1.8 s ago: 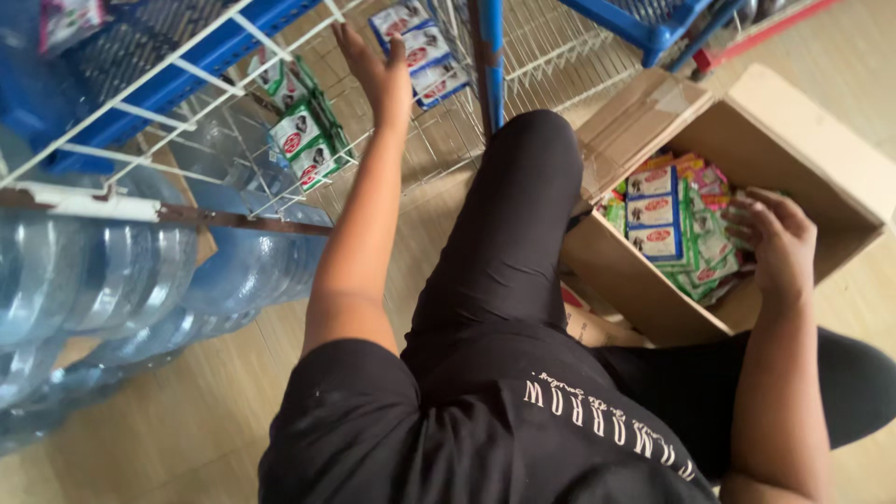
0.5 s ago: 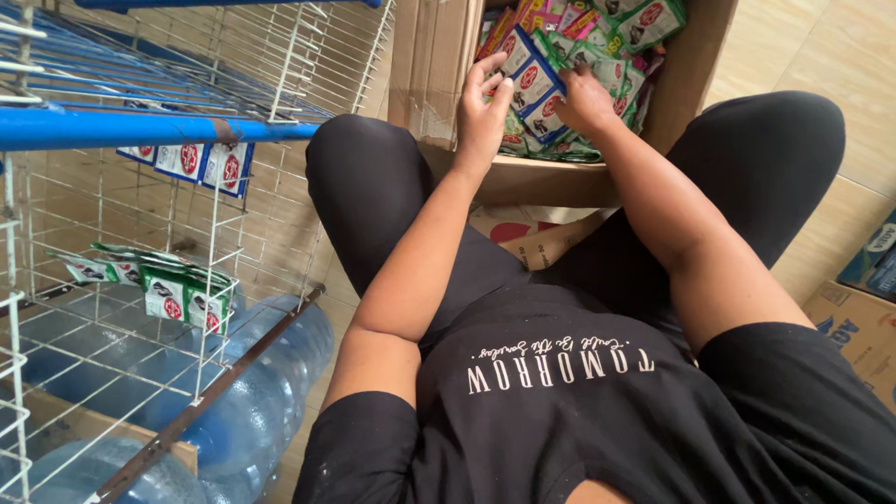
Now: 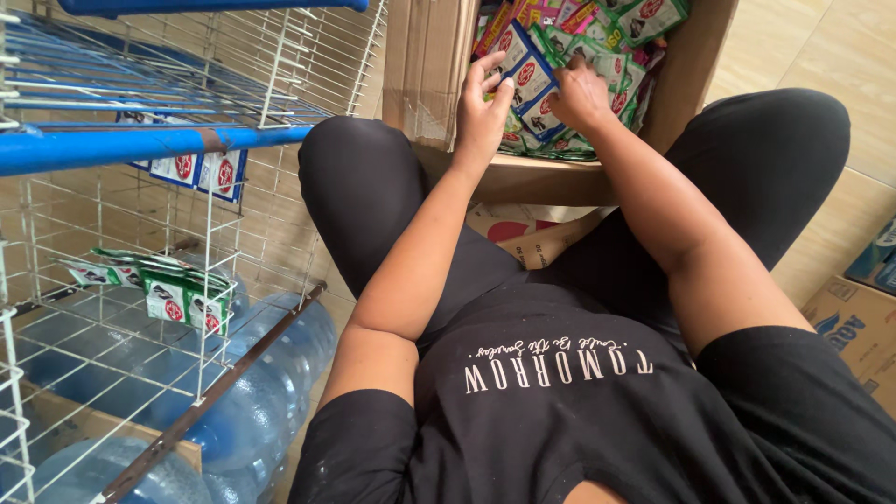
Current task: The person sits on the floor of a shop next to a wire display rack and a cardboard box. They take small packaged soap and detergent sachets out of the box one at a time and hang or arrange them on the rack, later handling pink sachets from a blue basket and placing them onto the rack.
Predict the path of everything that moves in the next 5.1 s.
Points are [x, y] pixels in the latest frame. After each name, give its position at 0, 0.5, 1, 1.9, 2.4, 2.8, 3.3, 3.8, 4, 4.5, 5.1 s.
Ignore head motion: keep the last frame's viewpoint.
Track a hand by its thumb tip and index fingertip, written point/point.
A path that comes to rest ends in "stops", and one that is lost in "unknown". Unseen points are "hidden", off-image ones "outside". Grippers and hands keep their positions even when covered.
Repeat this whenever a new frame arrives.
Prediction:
blue sachet strip: [525, 77] [520, 80] [509, 91] [352, 147] [280, 175] [225, 196] [160, 221] stops
green sachet strip: [599, 70] [599, 70] [599, 70] [599, 70] [599, 70] [599, 70] [599, 70] [599, 70] [518, 132] [513, 131] [488, 118]
left hand: [513, 75]/[504, 46] [507, 77]/[497, 46] [505, 65]/[484, 48] [309, 159]/[316, 128] unknown
right hand: [540, 92]/[544, 58] [523, 102]/[539, 62] [490, 79]/[489, 56] [527, 61]/[507, 44] [534, 25]/[522, 32] [526, 38]/[510, 39] [527, 55]/[513, 46] [538, 91]/[547, 74] [531, 120]/[546, 80] [521, 119]/[553, 68] [475, 106]/[476, 83]

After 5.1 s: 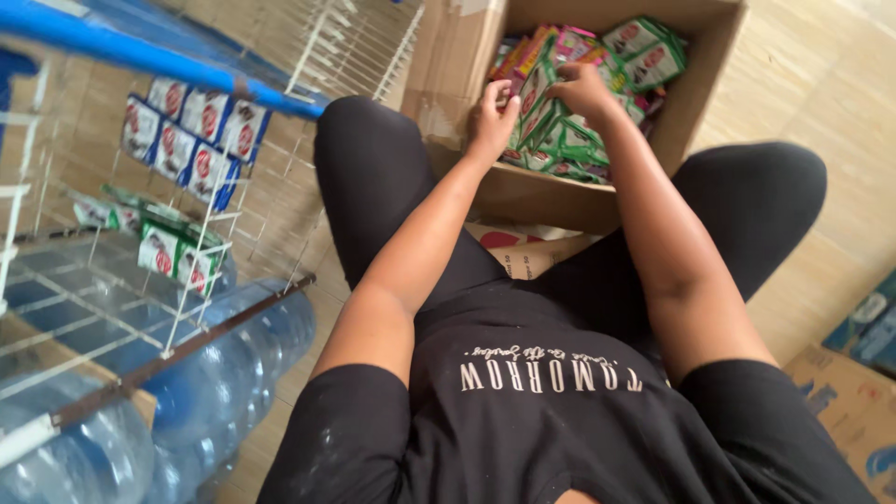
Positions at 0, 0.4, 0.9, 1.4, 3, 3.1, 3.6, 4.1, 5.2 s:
green sachet strip: [535, 95] [524, 73] [518, 82] [395, 151] [226, 136] [201, 138] [194, 150] [177, 191] [177, 191]
green sachet strip: [160, 241] [160, 241] [160, 241] [160, 241] [184, 231] [176, 236] [186, 238] [164, 240] [158, 252]
left hand: [526, 82]/[515, 65] [515, 55]/[532, 55] [500, 54]/[519, 40] [350, 165]/[362, 139] [179, 178]/[143, 187] [188, 176]/[107, 185] [135, 208]/[144, 207] [103, 213]/[105, 216] [248, 170]/[184, 166]
right hand: [523, 82]/[525, 63] [504, 80]/[499, 35] [494, 101]/[506, 45] [506, 107]/[487, 70] [188, 137]/[163, 97] [154, 134]/[123, 90] [103, 124]/[109, 104] [186, 159]/[144, 125] [298, 140]/[258, 123]

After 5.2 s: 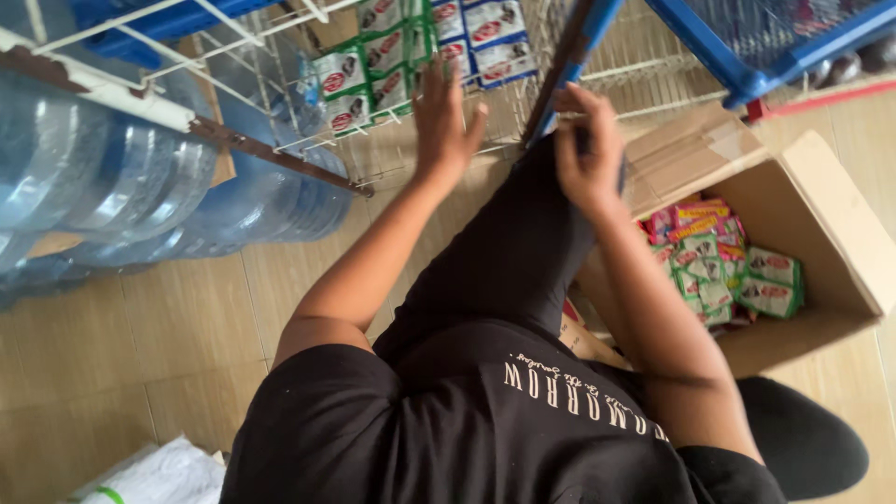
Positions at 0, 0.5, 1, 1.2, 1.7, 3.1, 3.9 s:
green sachet strip: [700, 273] [700, 273] [700, 273] [697, 295] [697, 289] [721, 258] [717, 234]
left hand: [483, 99]/[451, 50] [687, 266]/[724, 234] [683, 263]/[707, 251] [676, 265]/[698, 253] [678, 264]/[695, 251] [701, 223]/[714, 233] [698, 224]/[708, 228]
right hand: [569, 124]/[574, 88] [832, 267]/[866, 241] [755, 292]/[771, 280] [708, 300]/[756, 285] [703, 297]/[727, 286] [747, 294]/[794, 259] [665, 283]/[728, 243]

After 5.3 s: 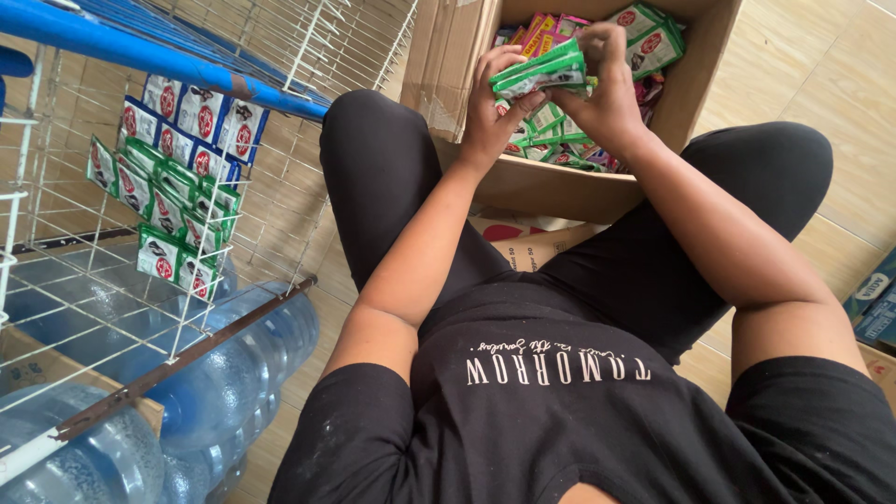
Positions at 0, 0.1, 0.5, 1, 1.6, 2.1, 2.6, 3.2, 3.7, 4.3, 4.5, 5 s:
green sachet strip: [538, 73] [539, 73] [546, 80] [529, 82] [293, 164] [131, 220] [127, 230] [132, 251] stops
green sachet strip: hidden hidden hidden hidden [538, 124] [538, 124] [538, 124] [538, 124] [538, 124] [538, 124] [535, 128] [528, 104]
left hand: [543, 97]/[521, 61] [544, 98]/[523, 65] [546, 98]/[520, 53] [517, 68]/[512, 45] unknown
right hand: [549, 92]/[578, 44] [549, 95]/[568, 44] [551, 97]/[559, 62] [556, 74]/[557, 43] [589, 27]/[585, 10] [586, 37]/[584, 21] [577, 41]/[573, 27] [587, 46]/[585, 31] [570, 64]/[578, 45] [552, 125]/[548, 82] [565, 117]/[560, 92] [539, 92]/[534, 77]

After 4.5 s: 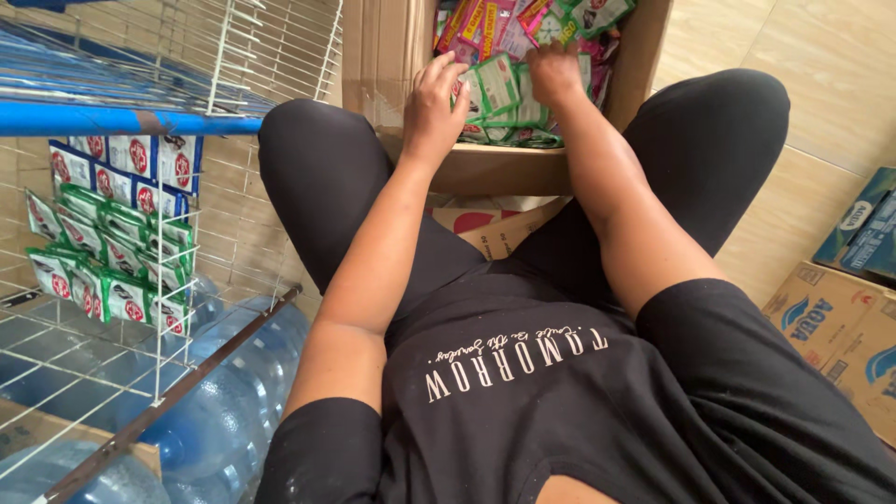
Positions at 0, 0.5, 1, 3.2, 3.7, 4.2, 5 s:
green sachet strip: [504, 91] [490, 67] [487, 58] [509, 48] [511, 68] [485, 88] [492, 70]
left hand: [466, 86]/[464, 65] [502, 100]/[469, 37] [478, 68]/[478, 38] [477, 69]/[486, 68] [474, 70]/[477, 83] [463, 62]/[478, 68] [463, 62]/[474, 45]
right hand: [534, 73]/[526, 47] [502, 51]/[495, 35] [533, 17]/[515, 20] unknown

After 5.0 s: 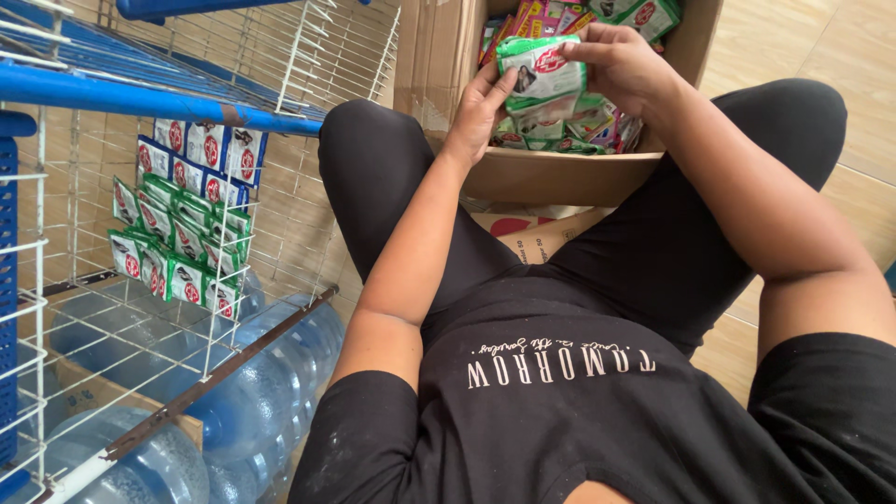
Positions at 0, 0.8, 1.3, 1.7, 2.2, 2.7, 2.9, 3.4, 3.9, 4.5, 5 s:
green sachet strip: [540, 77] [531, 64] [569, 40] [564, 40] [499, 67] [513, 74] [518, 74] [511, 94] [527, 86] [513, 95] [547, 41]
left hand: [510, 73]/[521, 58] [535, 87]/[496, 38] [545, 97]/[543, 78] [521, 80]/[518, 63] [469, 59]/[484, 45] [461, 54]/[493, 42] [493, 56]/[499, 39] [449, 46]/[486, 61] [460, 49]/[502, 46] [466, 35]/[511, 29] [503, 34]/[521, 12]
right hand: [567, 47]/[566, 47] [571, 65]/[575, 58] outside outside [542, 91]/[548, 41] [529, 99]/[521, 74] [534, 95]/[523, 77] [527, 112]/[514, 98] [538, 100]/[529, 91] [525, 151]/[505, 119] [567, 45]/[563, 33]

